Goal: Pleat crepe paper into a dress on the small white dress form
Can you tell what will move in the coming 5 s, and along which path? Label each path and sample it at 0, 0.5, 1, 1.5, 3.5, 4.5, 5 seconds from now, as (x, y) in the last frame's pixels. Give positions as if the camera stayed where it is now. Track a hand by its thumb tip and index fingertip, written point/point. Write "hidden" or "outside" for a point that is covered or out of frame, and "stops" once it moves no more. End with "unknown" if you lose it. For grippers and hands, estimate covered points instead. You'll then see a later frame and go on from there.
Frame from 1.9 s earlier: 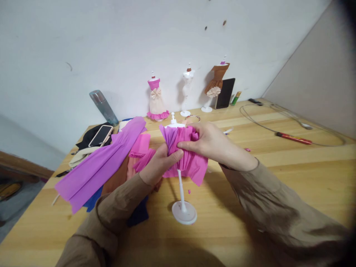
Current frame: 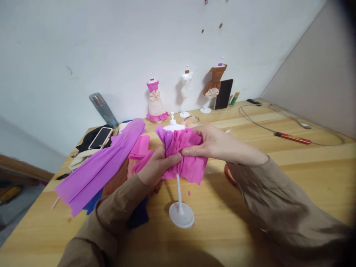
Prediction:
right hand: (178, 151)/(191, 149) (176, 148)/(191, 151) (177, 147)/(192, 148) (177, 141)/(186, 146) (178, 148)/(191, 145) (181, 144)/(186, 141) (180, 144)/(189, 141)

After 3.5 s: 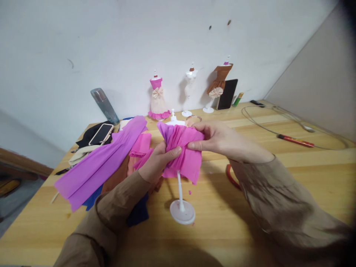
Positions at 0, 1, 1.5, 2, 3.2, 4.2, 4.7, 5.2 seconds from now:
small white dress form: (179, 176) (182, 178) (180, 179) (180, 182) hidden (183, 184) (179, 182) (177, 183)
pleated pink crepe paper: (184, 153) (184, 151) (185, 152) (187, 155) (187, 155) (186, 155) (183, 152) (177, 155)
left hand: (186, 148)/(185, 141) (189, 154)/(187, 146) (189, 155)/(188, 148) (185, 157)/(185, 144) unknown
right hand: (183, 146)/(196, 144) (185, 142)/(191, 139) (184, 141)/(195, 139) (190, 148)/(202, 150) (187, 143)/(201, 149) (182, 142)/(200, 141) (184, 135)/(193, 133) (184, 149)/(188, 147)

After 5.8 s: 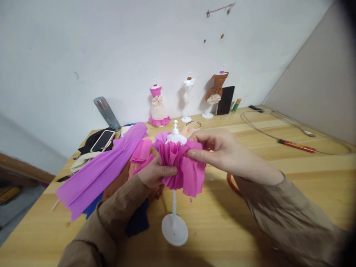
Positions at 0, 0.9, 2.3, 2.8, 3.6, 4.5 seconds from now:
small white dress form: (175, 193) (176, 190) (175, 185) (174, 186) (174, 187) (174, 192)
pleated pink crepe paper: (182, 165) (179, 161) (175, 155) (176, 158) (176, 158) (178, 165)
left hand: (178, 170)/(183, 160) (179, 164)/(183, 156) (182, 157)/(185, 156) (177, 160)/(181, 156) (179, 163)/(184, 154) (185, 175)/(188, 157)
right hand: (183, 153)/(193, 157) (182, 156)/(186, 151) (183, 159)/(188, 166) (187, 152)/(195, 163) (178, 157)/(188, 162) (180, 150)/(181, 153)

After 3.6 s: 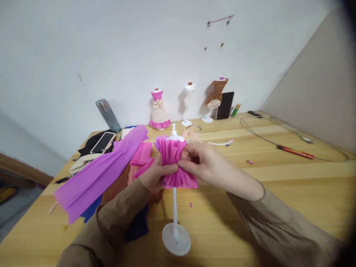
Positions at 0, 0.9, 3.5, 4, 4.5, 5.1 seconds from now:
small white dress form: (175, 191) (175, 196) (169, 195) (172, 191) (175, 187) (175, 186)
pleated pink crepe paper: (177, 162) (179, 169) (175, 167) (181, 172) (173, 159) (175, 158)
left hand: (180, 167)/(185, 158) (186, 179)/(189, 161) (169, 176)/(176, 162) unknown
right hand: (179, 161)/(189, 166) (181, 154)/(182, 158) (184, 152)/(181, 130) (183, 155)/(189, 161) (176, 161)/(187, 165) (175, 160)/(179, 161)

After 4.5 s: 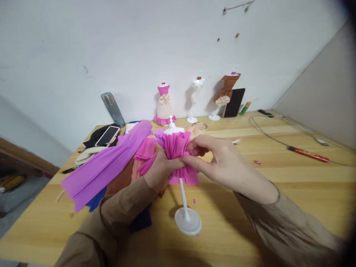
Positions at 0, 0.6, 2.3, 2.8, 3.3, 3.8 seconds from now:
small white dress form: (181, 182) (181, 181) (188, 173) (190, 178) (189, 179) (175, 148)
pleated pink crepe paper: (180, 154) (182, 154) (181, 152) (184, 154) (184, 154) (181, 146)
left hand: (193, 160)/(188, 150) (199, 167)/(193, 157) (174, 140)/(187, 142) (186, 146)/(187, 147) (185, 148)/(186, 152) (174, 147)/(175, 140)
right hand: (184, 156)/(195, 161) (182, 156)/(186, 157) (186, 147)/(194, 153) (184, 153)/(188, 157) (184, 151)/(189, 156) (181, 151)/(191, 152)

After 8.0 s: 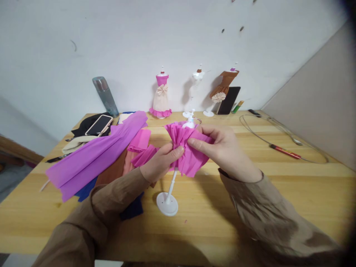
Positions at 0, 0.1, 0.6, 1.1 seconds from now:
left hand: (190, 146)/(184, 152) (190, 147)/(184, 154) (189, 148)/(183, 155) (186, 151)/(179, 157)
right hand: (187, 139)/(192, 144) (187, 138)/(193, 144) (185, 137)/(194, 143) (191, 128)/(198, 130)

